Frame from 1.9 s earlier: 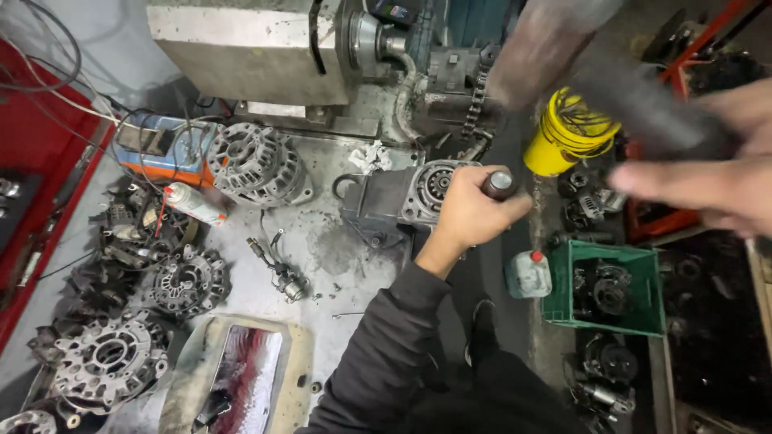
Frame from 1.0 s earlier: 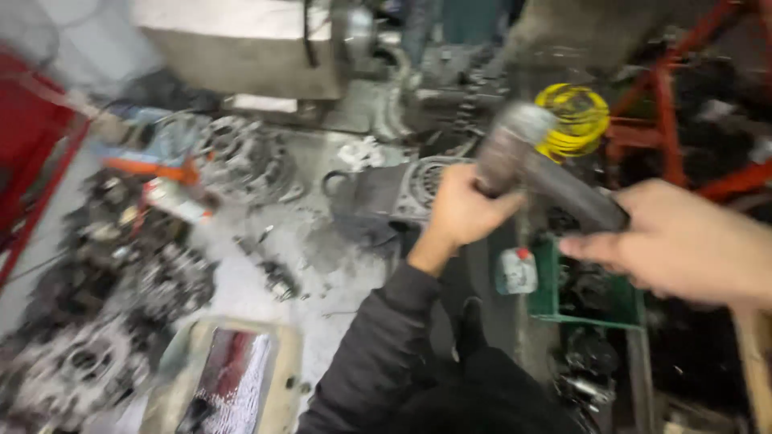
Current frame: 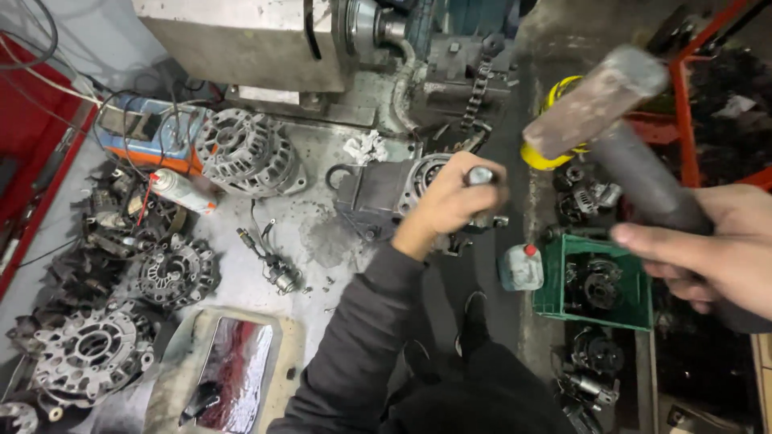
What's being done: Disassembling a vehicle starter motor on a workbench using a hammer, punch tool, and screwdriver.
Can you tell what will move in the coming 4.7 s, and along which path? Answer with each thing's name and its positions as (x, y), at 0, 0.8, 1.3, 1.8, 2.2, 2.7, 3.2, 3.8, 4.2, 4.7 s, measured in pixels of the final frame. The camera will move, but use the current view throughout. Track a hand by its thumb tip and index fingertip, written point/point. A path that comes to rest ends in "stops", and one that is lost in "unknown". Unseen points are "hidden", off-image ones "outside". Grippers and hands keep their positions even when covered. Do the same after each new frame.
hammer with black handle: (627, 154) hidden hidden hidden hidden hidden (679, 107) (615, 122) (569, 159) (617, 249)
red-handled screwdriver: (479, 178) (488, 191) (491, 177) (497, 178) (500, 178) (500, 181) (487, 167) (486, 172) (495, 166) (464, 166)
left hand: (504, 192)/(492, 197) (517, 189)/(501, 194) (523, 179)/(504, 187) (530, 179)/(508, 185) (533, 180)/(512, 186) (531, 182)/(513, 187) (521, 168)/(504, 171) (520, 170)/(501, 178) (520, 164)/(507, 166) (503, 164)/(483, 177)

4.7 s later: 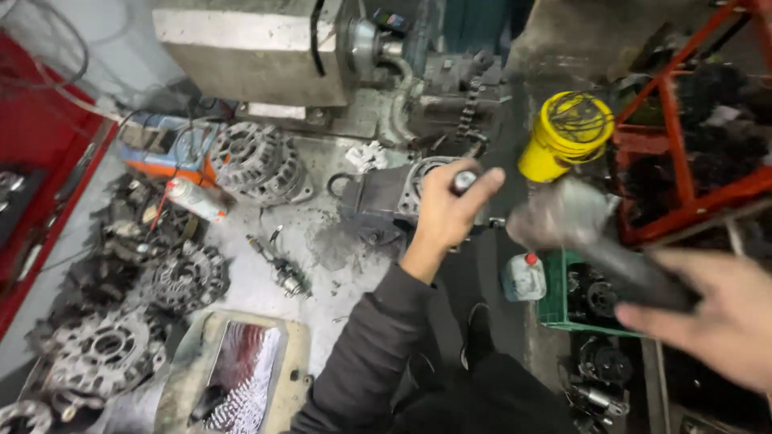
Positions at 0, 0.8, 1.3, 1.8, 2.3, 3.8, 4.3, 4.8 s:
hammer with black handle: (603, 251) (419, 269) (333, 277) (322, 260) (332, 267) stops
red-handled screwdriver: (463, 182) (466, 206) (457, 197) (462, 203) (449, 217) (463, 240) (463, 232) (461, 233)
left hand: (498, 179)/(481, 192) (485, 180)/(481, 195) (483, 188)/(477, 189) (487, 196)/(471, 202) (480, 244)/(473, 222) (449, 294)/(436, 280) (476, 249)/(472, 227) (471, 255)/(452, 225)
right hand: (619, 319)/(626, 283) (474, 353)/(459, 316) (322, 285)/(327, 283) (316, 273)/(323, 254) (449, 218)/(444, 205) (464, 239)/(477, 211) (472, 247)/(479, 208) (461, 234)/(450, 222)

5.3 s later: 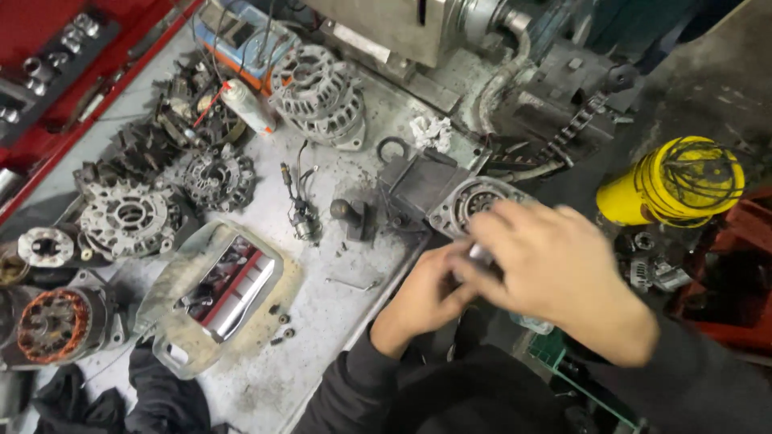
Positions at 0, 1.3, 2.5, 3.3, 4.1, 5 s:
red-handled screwdriver: (478, 254) (493, 252) (487, 247) (496, 252) (500, 258) (486, 236)
left hand: (474, 281)/(472, 254) (500, 268)/(483, 242) (487, 279)/(491, 257) (463, 275)/(458, 254) (515, 280)/(524, 240) (511, 249)/(493, 215)
right hand: (458, 274)/(471, 243) (541, 292)/(507, 266) (497, 288)/(475, 251) (504, 224)/(497, 230) (547, 289)/(503, 249) (531, 264)/(518, 214)

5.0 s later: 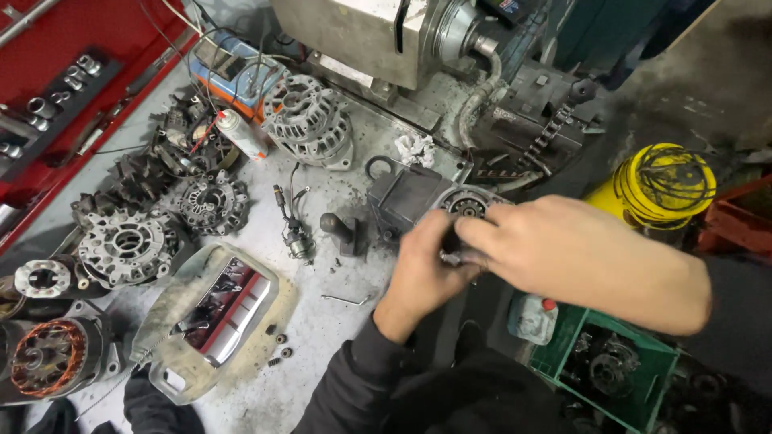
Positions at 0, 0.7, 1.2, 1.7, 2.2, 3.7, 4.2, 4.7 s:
red-handled screwdriver: (458, 251) (466, 244) (500, 260) (378, 350) (322, 350) (336, 326) stops
metal vise handle: hidden hidden hidden hidden hidden (549, 263) (567, 265) (547, 238)
left hand: (482, 262)/(463, 231) (481, 273)/(477, 243) (427, 284)/(413, 277) (380, 349)/(394, 338) (335, 340)/(321, 347) (475, 309)/(441, 273) (473, 309)/(451, 261) (468, 284)/(451, 246)
right hand: (497, 275)/(484, 228) (501, 268)/(466, 242) (519, 282)/(516, 254) (414, 373)/(432, 366) (458, 404)/(446, 384) (568, 247)/(563, 236) (582, 273)/(582, 261) (519, 368)/(522, 357)

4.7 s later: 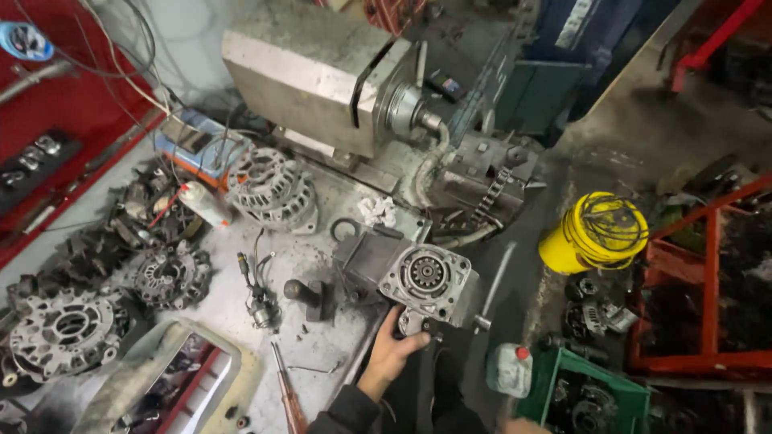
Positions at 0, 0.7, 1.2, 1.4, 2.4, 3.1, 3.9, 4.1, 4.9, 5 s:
starter motor: (426, 283) (426, 283) (426, 283) (426, 283) (426, 283) (415, 287) (453, 284) (451, 268) (449, 276) (448, 276)
metal vise handle: (496, 285) (492, 298) (503, 290) (505, 288) (490, 336) hidden hidden hidden hidden hidden
left hand: (426, 336)/(409, 298) (426, 336)/(409, 300) (428, 341)/(412, 301) (428, 342)/(411, 302) (427, 345)/(414, 308) (421, 351)/(404, 307) (418, 331)/(382, 276) (430, 306)/(393, 260) (420, 295)/(390, 273) (422, 293)/(392, 272)
right hand: (494, 422)/(497, 410) (511, 284)/(492, 296) (508, 342)/(509, 343) (533, 298)/(534, 302) (501, 357)/(484, 354) (417, 321)/(421, 240) (462, 334)/(480, 269) (461, 318)/(479, 262) (461, 300)/(477, 254) (462, 298)/(478, 255)

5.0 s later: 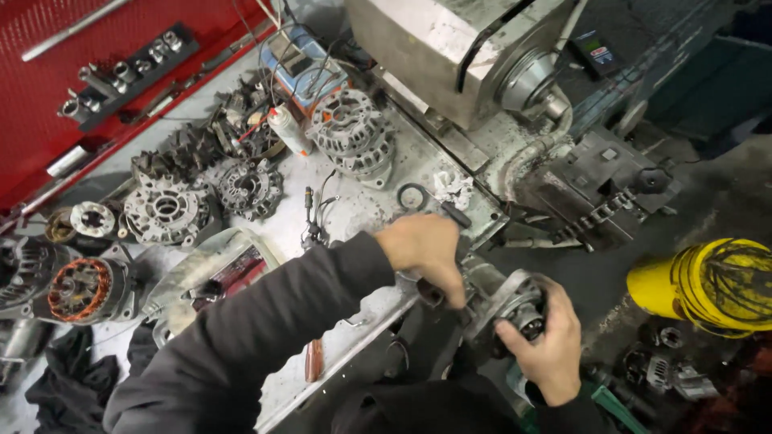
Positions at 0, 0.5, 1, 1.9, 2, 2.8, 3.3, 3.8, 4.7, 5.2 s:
red-handled screwdriver: (314, 354) (314, 354) (314, 354) (314, 354) (314, 354) (305, 360) (299, 364) (320, 330) (557, 365) (580, 336)
starter motor: (485, 299) (489, 298) (469, 303) (443, 319) stops
left hand: (452, 304)/(429, 269) (457, 300)/(466, 256) (450, 328)/(442, 268) outside outside (241, 13)/(247, 18) outside (263, 348)/(262, 358) (475, 324)/(460, 280) (503, 299)/(492, 250)
right hand: (496, 320)/(530, 278) (512, 311)/(533, 290) (524, 322)/(549, 295) outside outside outside outside (287, 397)/(312, 387) (631, 426)/(626, 407) (679, 379)/(681, 361)

